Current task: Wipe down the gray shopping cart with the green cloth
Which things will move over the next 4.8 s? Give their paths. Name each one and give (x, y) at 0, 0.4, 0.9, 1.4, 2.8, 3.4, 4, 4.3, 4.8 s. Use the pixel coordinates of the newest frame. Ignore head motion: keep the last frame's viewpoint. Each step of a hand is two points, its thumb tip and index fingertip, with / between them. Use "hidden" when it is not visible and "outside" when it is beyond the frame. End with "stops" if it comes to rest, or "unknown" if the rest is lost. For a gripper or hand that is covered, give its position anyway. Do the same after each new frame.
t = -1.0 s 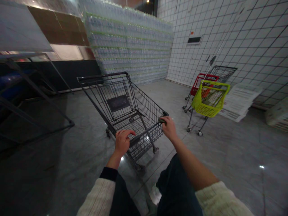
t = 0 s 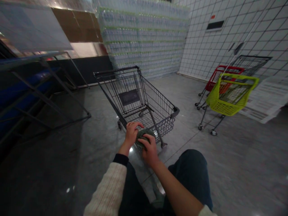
green cloth: (144, 136) (144, 136) (158, 133) (172, 121) (150, 141) (150, 156) (153, 154) (156, 152) (136, 139)
left hand: (137, 132)/(143, 129) (136, 132)/(143, 129) (134, 132)/(139, 131) (130, 133)/(135, 133) (130, 135)/(135, 133) (146, 149)/(146, 148) (150, 150)/(149, 147) (155, 152)/(154, 147) (131, 128)/(137, 132)
right hand: (148, 147)/(142, 140) (146, 148)/(140, 143) (157, 135)/(156, 130) (175, 121)/(175, 115) (147, 139)/(152, 135) (154, 150)/(151, 148) (154, 148)/(155, 149) (157, 147)/(153, 142) (139, 150)/(132, 149)

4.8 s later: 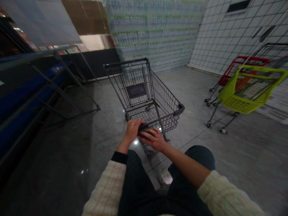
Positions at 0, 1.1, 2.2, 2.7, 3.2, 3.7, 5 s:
green cloth: (144, 131) (157, 131) (173, 119) (181, 116) (180, 117) (178, 121) (158, 135)
left hand: (140, 119)/(145, 124) (145, 122)/(144, 127) (138, 121)/(136, 129) stops
right hand: (146, 141)/(140, 140) (158, 134)/(153, 136) (172, 125)/(167, 123) (180, 122)/(182, 116) (179, 123)/(181, 117) (175, 127)/(176, 120) (156, 139)/(152, 139)

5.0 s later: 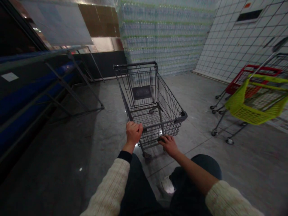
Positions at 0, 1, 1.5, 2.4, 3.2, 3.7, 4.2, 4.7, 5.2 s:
green cloth: (161, 140) (170, 136) (170, 132) (168, 134) (170, 134) (145, 143) (143, 149) (161, 141) (172, 136)
right hand: (159, 144)/(155, 143) (167, 141)/(165, 141) (170, 138)/(166, 138) (168, 138)/(171, 130) (169, 138)/(173, 130) (146, 147)/(141, 145) (145, 154)/(140, 154) (161, 146)/(157, 145) (172, 141)/(170, 143)

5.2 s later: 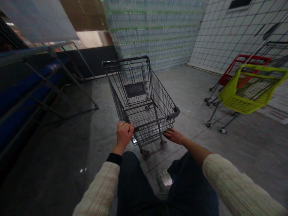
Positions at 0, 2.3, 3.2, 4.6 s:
green cloth: (167, 132) hidden (143, 140) (149, 135)
left hand: (132, 125)/(130, 133) (137, 124)/(137, 133) stops

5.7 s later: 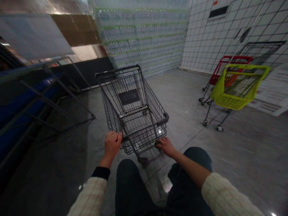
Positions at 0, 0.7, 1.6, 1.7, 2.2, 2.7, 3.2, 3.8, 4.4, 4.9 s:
gray shopping cart: (133, 113) (129, 114) (126, 112) (126, 113) (125, 114) (122, 114) (120, 116) (119, 115) (122, 115) (121, 112)
green cloth: (158, 143) (160, 134) (157, 127) (156, 135) (153, 136) (143, 127) (132, 132) (135, 133) (150, 145) (149, 149)
left hand: (121, 133)/(119, 142) (125, 131)/(127, 130) (138, 130)/(135, 132) (136, 130)/(134, 132) (132, 131)/(129, 134) (128, 133)/(126, 135) (126, 132)/(125, 136) (125, 131)/(126, 134) (128, 132)/(125, 136) (127, 132)/(124, 136)
right hand: (159, 146)/(155, 145) (165, 137)/(159, 134) (161, 134)/(159, 125) (158, 140)/(155, 132) (156, 139)/(152, 132) (150, 133)/(144, 125) (142, 137)/(133, 135) (141, 138)/(134, 139) (153, 146)/(149, 139) (154, 153)/(149, 147)

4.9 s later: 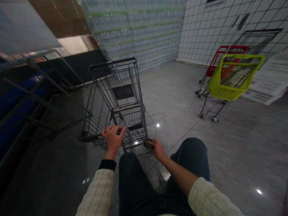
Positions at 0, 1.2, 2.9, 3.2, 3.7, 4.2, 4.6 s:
gray shopping cart: (118, 109) (113, 113) (116, 111) (118, 113) (118, 112) (119, 113) (120, 115)
green cloth: (148, 143) (149, 132) (146, 124) (117, 133) (125, 128) (108, 137) (95, 148)
left hand: (125, 128)/(122, 132) (135, 139)/(136, 134) (140, 134)/(147, 125) (116, 141)/(122, 130) (121, 140)/(126, 128) (105, 150)/(106, 137) (102, 150)/(98, 146)
right hand: (153, 147)/(148, 141) (152, 136)/(152, 128) (140, 109)/(141, 100) (142, 107)/(144, 99) (144, 108)/(144, 99) stops

